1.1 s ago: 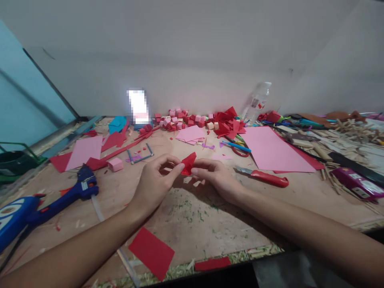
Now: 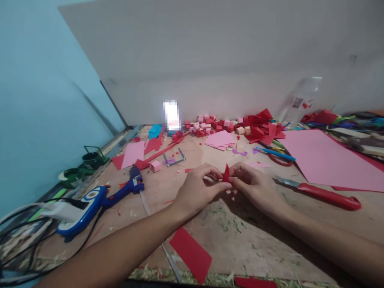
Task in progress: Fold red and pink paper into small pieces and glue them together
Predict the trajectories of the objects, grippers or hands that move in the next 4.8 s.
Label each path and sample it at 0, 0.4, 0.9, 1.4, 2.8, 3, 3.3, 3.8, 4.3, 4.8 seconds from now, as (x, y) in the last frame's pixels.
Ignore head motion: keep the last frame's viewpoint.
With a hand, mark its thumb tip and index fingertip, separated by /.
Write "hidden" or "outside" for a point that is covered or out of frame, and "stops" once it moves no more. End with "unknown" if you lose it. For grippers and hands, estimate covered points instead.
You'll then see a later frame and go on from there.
left hand: (232, 186)/(225, 183) (230, 182)/(226, 182) (219, 178)/(218, 179) (222, 178)/(220, 181) (231, 184)/(223, 182) (232, 184)/(224, 182) (230, 182)/(223, 181) (230, 182)/(223, 182) (226, 182)/(222, 181) (225, 180)/(221, 181)

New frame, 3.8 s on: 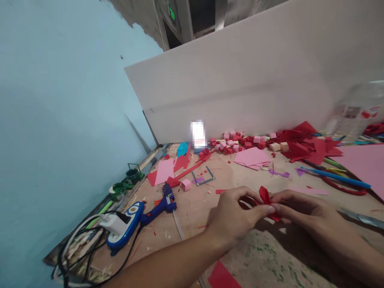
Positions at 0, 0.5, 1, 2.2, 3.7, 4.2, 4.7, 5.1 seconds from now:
small folded red paper: (269, 203) (268, 203) (267, 202) (267, 194) (269, 197) (269, 199) (277, 203) (275, 205)
left hand: (278, 210)/(267, 209) (272, 209)/(265, 207) (270, 207)/(265, 207) (269, 201)/(265, 203) (270, 202)/(264, 204) (271, 203)/(270, 206) (279, 208)/(275, 201) (276, 208)/(277, 206)
right hand: (268, 204)/(269, 210) (269, 202)/(269, 208) (270, 202)/(269, 208) (273, 202)/(272, 199) (274, 204)/(266, 191) (273, 209)/(262, 193) (274, 203)/(271, 195) (276, 205)/(271, 194)

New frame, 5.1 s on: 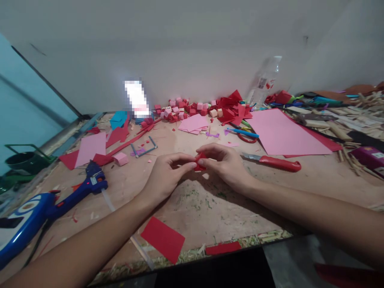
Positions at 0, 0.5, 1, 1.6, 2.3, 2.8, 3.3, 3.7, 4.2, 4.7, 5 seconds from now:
small folded red paper: (199, 162) (196, 160) (195, 158) (197, 161) (193, 166) (191, 164) (192, 169) (192, 169) (193, 170) (194, 168) (193, 166)
left hand: (198, 165)/(200, 163) (197, 162)/(196, 160) (193, 159)/(192, 158) (196, 163)/(196, 163) (195, 166)/(199, 168) (189, 165)/(194, 167) (186, 169)/(191, 170) (185, 169)/(192, 170) unknown
right hand: (199, 162)/(197, 154) (196, 160)/(198, 160) (199, 160)/(199, 158) (196, 163)/(199, 162) (195, 165)/(196, 164) (192, 164)/(194, 164) (192, 166)/(191, 166) (193, 170)/(190, 167) (192, 170)/(190, 167) (191, 167)/(191, 167) (192, 166)/(193, 165)

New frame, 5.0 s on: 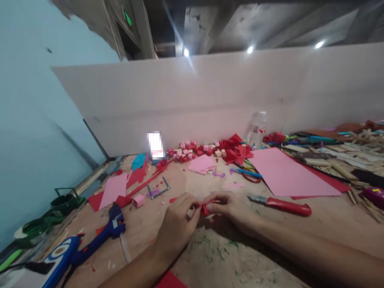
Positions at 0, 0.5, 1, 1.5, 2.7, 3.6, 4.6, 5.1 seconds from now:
small folded red paper: (205, 210) (208, 204) (210, 210) (207, 206) (205, 215) (207, 218) (208, 199) (209, 200)
left hand: (197, 209)/(201, 213) (202, 205)/(208, 211) (206, 208)/(208, 209) (204, 205)/(207, 207) (200, 212)/(205, 212) (206, 214)/(209, 214) (161, 168)/(160, 165) (146, 203)/(149, 194)
right hand: (204, 211)/(205, 209) (207, 203)/(207, 202) (208, 205)/(207, 205) (208, 206)/(206, 206) (204, 219)/(203, 212) (204, 221)/(201, 217) (209, 205)/(207, 198) (207, 206)/(205, 198)

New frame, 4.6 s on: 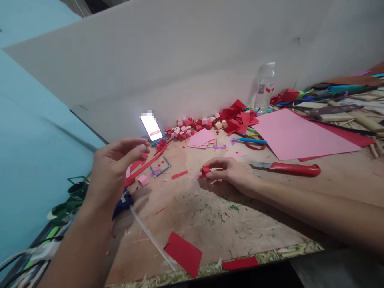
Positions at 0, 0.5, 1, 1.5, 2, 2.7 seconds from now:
small folded red paper: (205, 171) (206, 173) (205, 175) (198, 181) stops
pink paper cube: (143, 181) (145, 181) (147, 174) (149, 183) (152, 190) (152, 190)
pink paper rectangle: (128, 170) (128, 170) (128, 170) (128, 170) (117, 178) (117, 157)
left hand: (147, 147)/(146, 144) (148, 182)/(151, 174) (154, 177)/(153, 173) (162, 183)/(162, 176) (128, 166)/(126, 162) (127, 151)/(126, 147)
right hand: (206, 177)/(204, 170) (205, 177)/(203, 171) (206, 182)/(201, 175) (202, 182)/(200, 177) (201, 182)/(200, 182) (203, 181)/(200, 182)

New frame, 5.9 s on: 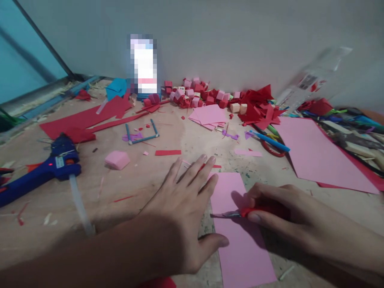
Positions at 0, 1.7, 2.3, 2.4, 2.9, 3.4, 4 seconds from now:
pink paper rectangle: (240, 232) (239, 247) (239, 257) (239, 257) (239, 257) (237, 257) (251, 192)
red-handled knife: hidden (320, 188) (313, 181) stops
left hand: (227, 239)/(219, 179) (222, 240)/(215, 172) (212, 208)/(213, 178) (212, 207)/(214, 182) (217, 205)/(217, 190) (221, 203)/(223, 189) (256, 201)/(241, 194)

